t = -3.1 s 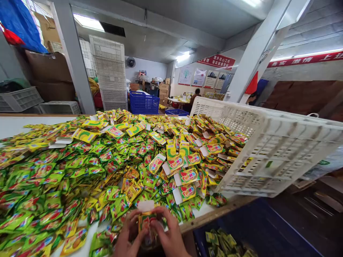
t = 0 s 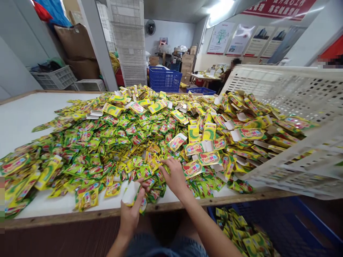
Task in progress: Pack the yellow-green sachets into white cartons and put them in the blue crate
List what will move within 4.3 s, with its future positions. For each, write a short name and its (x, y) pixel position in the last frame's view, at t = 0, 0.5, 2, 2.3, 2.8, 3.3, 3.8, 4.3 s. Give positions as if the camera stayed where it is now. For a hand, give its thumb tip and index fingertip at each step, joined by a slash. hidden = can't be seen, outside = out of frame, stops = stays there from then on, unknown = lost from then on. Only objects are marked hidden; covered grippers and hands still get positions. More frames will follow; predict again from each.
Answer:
yellow-green carton with white flap: (136, 197) (133, 192) (156, 204) (157, 198) (162, 193) (161, 194) (162, 199) (161, 195)
small bunch of yellow-green sachets: hidden (161, 162) (159, 184) (159, 181) hidden hidden hidden hidden
left hand: (145, 189)/(144, 180) (141, 177)/(142, 173) (172, 195)/(168, 192) (171, 191)/(168, 183) (166, 190)/(158, 177) (159, 194)/(157, 188) (159, 195)/(162, 190) (160, 188)/(161, 185)
right hand: (161, 168)/(160, 163) (160, 164)/(161, 163) (167, 183)/(164, 188) (165, 184)/(160, 181) (168, 193)/(166, 184) (169, 190)/(164, 188) (166, 194)/(162, 189) (166, 187)/(164, 186)

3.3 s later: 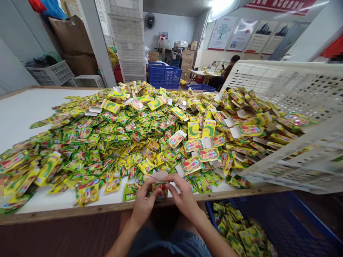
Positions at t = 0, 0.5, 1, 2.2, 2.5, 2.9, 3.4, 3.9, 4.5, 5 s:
yellow-green carton with white flap: (190, 166) (190, 166) (190, 166) (194, 167) (148, 185) (137, 193) (147, 192) (148, 190) (152, 192) (154, 193)
small bunch of yellow-green sachets: hidden hidden hidden hidden hidden hidden (174, 156) (177, 158) (182, 169) (181, 170)
left hand: (158, 189)/(157, 183) (158, 190)/(162, 185) (159, 183)/(160, 180) (168, 193)/(170, 188) (154, 178)/(151, 169) (143, 183)/(141, 174) (152, 182)/(151, 175) (155, 181)/(154, 174) (159, 184)/(162, 177) (162, 185)/(164, 178)
right hand: (168, 185)/(163, 184) (165, 189)/(162, 184) (165, 182)/(164, 181) (197, 172)/(196, 161) (161, 189)/(160, 175) (158, 161)/(160, 160) (172, 155)/(174, 157) (175, 158)/(176, 160) (180, 170)/(182, 168) (178, 172)/(177, 173)

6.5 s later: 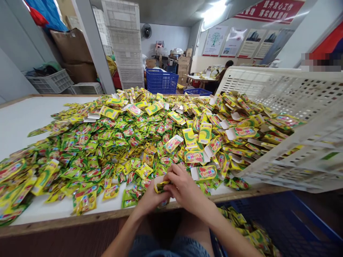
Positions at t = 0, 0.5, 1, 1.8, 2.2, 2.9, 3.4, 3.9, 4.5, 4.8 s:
yellow-green carton with white flap: (162, 191) (160, 190) (159, 193) (160, 196) (206, 206) hidden hidden hidden hidden hidden
yellow-green carton with white flap: (205, 173) (205, 173) (205, 173) (205, 173) (205, 173) (147, 192) (121, 196) (141, 188) (154, 179) (158, 183)
small bunch of yellow-green sachets: hidden hidden hidden hidden hidden hidden (146, 160) (157, 169) (166, 160) (158, 172)
left hand: (173, 193)/(172, 188) (167, 192)/(164, 179) (157, 192)/(158, 189) (158, 191)/(160, 188) (155, 198)/(156, 187) (153, 192)/(152, 180) (130, 188)/(130, 181) (148, 181)/(149, 172) (165, 173)/(164, 169) (169, 180)/(167, 173)
right hand: (168, 184)/(165, 184) (161, 193)/(160, 195) (167, 189)/(164, 188) (165, 191)/(163, 189) (204, 196)/(199, 193) (158, 201)/(156, 182) (145, 170)/(141, 166) (155, 172)/(156, 167) (168, 164)/(165, 159) (170, 175)/(161, 172)

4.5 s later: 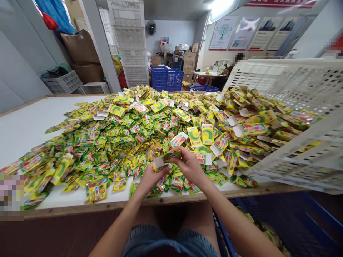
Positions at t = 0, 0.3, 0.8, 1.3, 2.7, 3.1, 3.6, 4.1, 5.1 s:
yellow-green carton with white flap: (160, 172) (164, 176) (165, 178) (169, 184) (167, 186) (166, 186) (167, 187) (167, 187) hidden
yellow-green carton with white flap: (200, 158) (200, 158) (200, 158) (200, 158) (200, 158) (200, 158) (200, 158) (200, 158) (191, 156)
small bunch of yellow-green sachets: (171, 155) (164, 167) (166, 169) hidden hidden hidden hidden hidden hidden
left hand: (170, 168)/(169, 164) (175, 175)/(173, 168) (175, 177)/(171, 168) (181, 186)/(177, 180) (165, 186)/(162, 177) (163, 181)/(165, 176) (165, 183)/(167, 180) (165, 183)/(167, 182) (160, 188)/(164, 187)
right hand: (174, 159)/(170, 154) (175, 170)/(167, 167) (176, 172)/(169, 169) (176, 178)/(168, 181) (174, 184)/(172, 179) (173, 182)/(169, 177) (171, 183)/(169, 181) (173, 183)/(170, 182) (198, 164)/(195, 161)

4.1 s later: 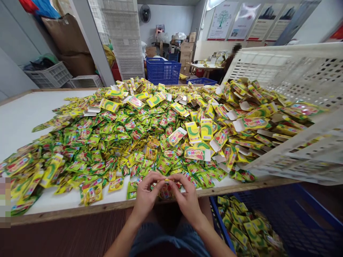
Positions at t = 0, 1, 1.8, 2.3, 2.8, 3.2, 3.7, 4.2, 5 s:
yellow-green carton with white flap: (197, 153) (189, 152) (176, 171) (160, 185) (130, 187) (134, 186) (133, 184) (133, 180) (157, 183)
small bunch of yellow-green sachets: hidden hidden hidden hidden hidden (149, 149) (156, 154) (156, 157) (169, 162)
left hand: (163, 182)/(166, 182) (158, 188)/(162, 186) (166, 187)/(171, 184) (160, 186)/(161, 173) (141, 184)/(141, 177) (143, 183)/(144, 176) (142, 179)/(140, 173) (142, 176)/(141, 168) (169, 181)/(167, 178)
right hand: (171, 183)/(168, 182) (197, 160)/(194, 158) (181, 169)/(186, 165) (161, 179)/(156, 179) (151, 153)/(152, 149) (148, 155)/(154, 153) (156, 157)/(156, 157) (151, 157)/(151, 157) (168, 164)/(168, 160)

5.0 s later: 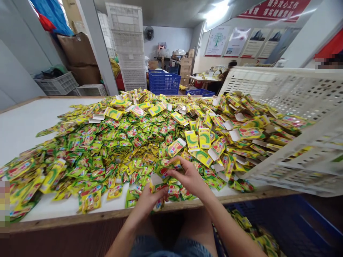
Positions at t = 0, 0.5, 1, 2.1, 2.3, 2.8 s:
yellow-green carton with white flap: (158, 190) (162, 195) (165, 195) (167, 192) (166, 192) (167, 194)
small bunch of yellow-green sachets: (169, 168) (164, 178) (168, 180) hidden hidden hidden
left hand: (169, 188)/(166, 185) (176, 192)/(172, 189) (179, 194)/(174, 189) (163, 193)/(161, 183) (163, 192)/(164, 189) (163, 194)/(167, 189)
right hand: (168, 171)/(168, 167) (170, 181)/(163, 179) (170, 182)/(167, 177) (172, 189)/(171, 185) (171, 188)/(166, 188) (170, 193)/(166, 189)

